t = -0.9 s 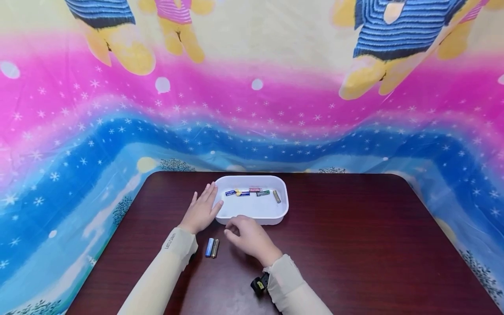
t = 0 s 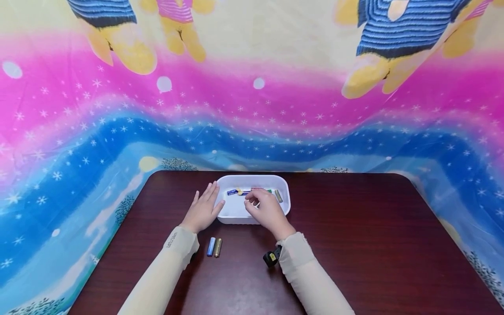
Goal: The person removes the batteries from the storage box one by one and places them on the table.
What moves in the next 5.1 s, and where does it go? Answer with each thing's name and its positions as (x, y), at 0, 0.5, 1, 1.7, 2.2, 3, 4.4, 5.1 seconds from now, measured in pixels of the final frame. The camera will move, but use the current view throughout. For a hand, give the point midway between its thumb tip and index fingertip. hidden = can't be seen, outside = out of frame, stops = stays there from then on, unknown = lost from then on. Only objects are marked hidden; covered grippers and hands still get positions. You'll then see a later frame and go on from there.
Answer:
dark green battery: (269, 192) (269, 192) (269, 192) (260, 193) (260, 194) (260, 198) (257, 195) (255, 193)
right hand: (248, 202) (258, 195) (261, 194) (264, 194) (265, 198) (261, 198) (258, 196) (256, 194)

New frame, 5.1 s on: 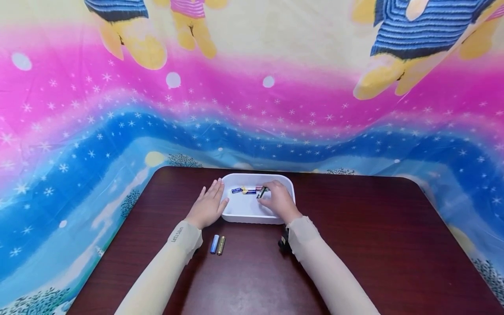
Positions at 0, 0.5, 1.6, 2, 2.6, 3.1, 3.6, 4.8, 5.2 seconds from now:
dark green battery: (261, 192) (260, 195) (256, 205) (251, 213) (243, 225) (238, 234) (234, 242) (229, 246) (228, 247)
right hand: (262, 194) (260, 195) (259, 207) (254, 215) (245, 227) (240, 236) (235, 244) (230, 249) (230, 249)

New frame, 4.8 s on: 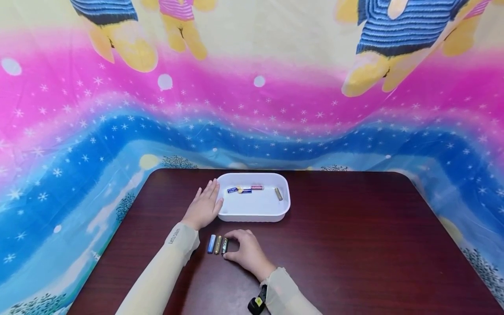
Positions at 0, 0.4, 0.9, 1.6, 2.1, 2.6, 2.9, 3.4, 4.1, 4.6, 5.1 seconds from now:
right hand: (226, 247) (226, 247) (225, 247) (225, 245) (231, 237) (236, 225) (242, 214) (249, 198) (263, 187) (269, 190) unknown

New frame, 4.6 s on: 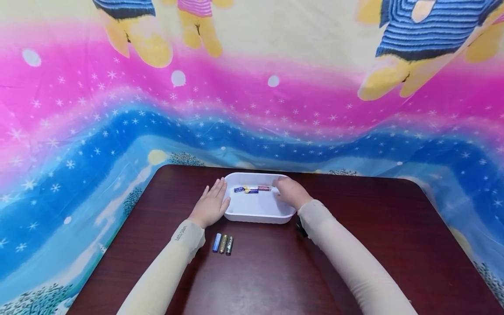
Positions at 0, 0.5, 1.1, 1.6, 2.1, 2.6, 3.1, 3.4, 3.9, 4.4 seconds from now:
gold battery: hidden hidden hidden hidden (278, 193) (276, 193) (273, 192) (273, 192) (271, 196) (267, 201)

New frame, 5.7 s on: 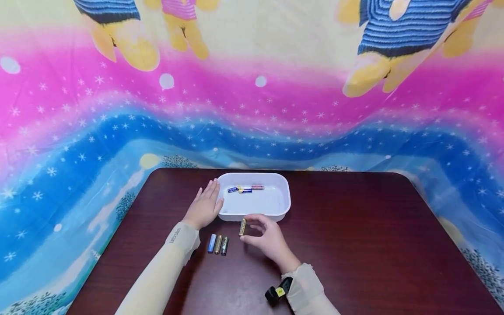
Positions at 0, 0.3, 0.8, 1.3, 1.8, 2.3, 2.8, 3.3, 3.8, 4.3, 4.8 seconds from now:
gold battery: (243, 227) (238, 232) (235, 240) (233, 244) stops
right hand: (245, 229) (241, 234) (236, 241) (233, 245) (232, 247) (231, 248) (231, 248) (232, 248) (232, 247) (233, 243) (237, 231)

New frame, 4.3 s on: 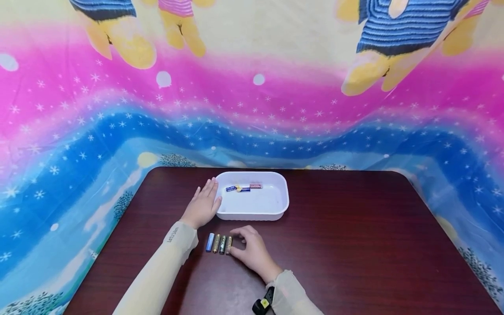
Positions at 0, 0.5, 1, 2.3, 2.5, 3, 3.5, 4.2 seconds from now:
right hand: (231, 242) (235, 230) (239, 216) (254, 177) (254, 175) (255, 179) (258, 183) (259, 186)

